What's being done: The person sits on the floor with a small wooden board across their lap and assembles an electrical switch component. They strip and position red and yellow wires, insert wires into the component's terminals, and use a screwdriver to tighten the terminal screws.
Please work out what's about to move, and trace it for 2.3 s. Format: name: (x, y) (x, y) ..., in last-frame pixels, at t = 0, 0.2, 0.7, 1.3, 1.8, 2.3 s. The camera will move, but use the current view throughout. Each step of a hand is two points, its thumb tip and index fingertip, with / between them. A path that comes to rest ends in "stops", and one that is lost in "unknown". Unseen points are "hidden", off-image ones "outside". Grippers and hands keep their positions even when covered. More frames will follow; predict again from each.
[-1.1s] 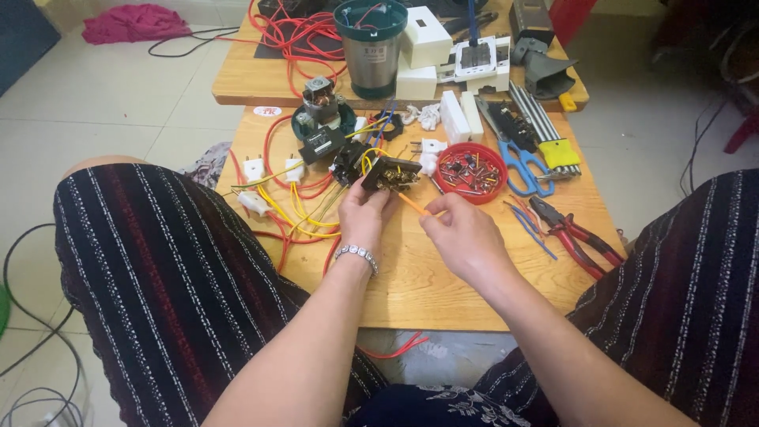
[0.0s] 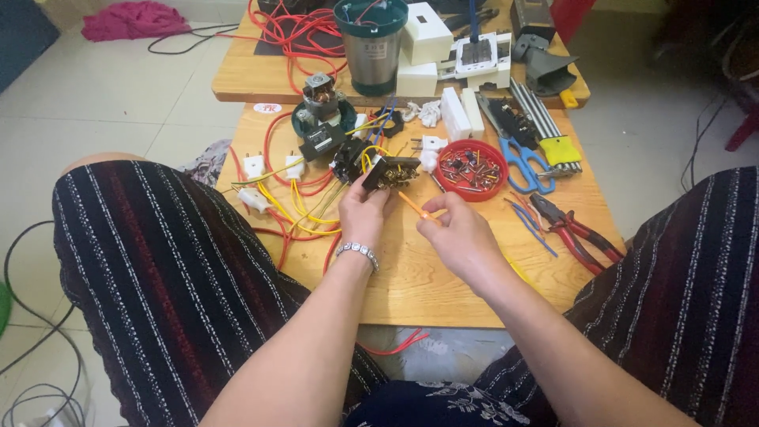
right hand: (421, 226)/(427, 215) (427, 220)/(426, 222) (421, 220)/(423, 212) (420, 216)/(420, 215) (427, 212)/(421, 208) (427, 210)/(421, 207)

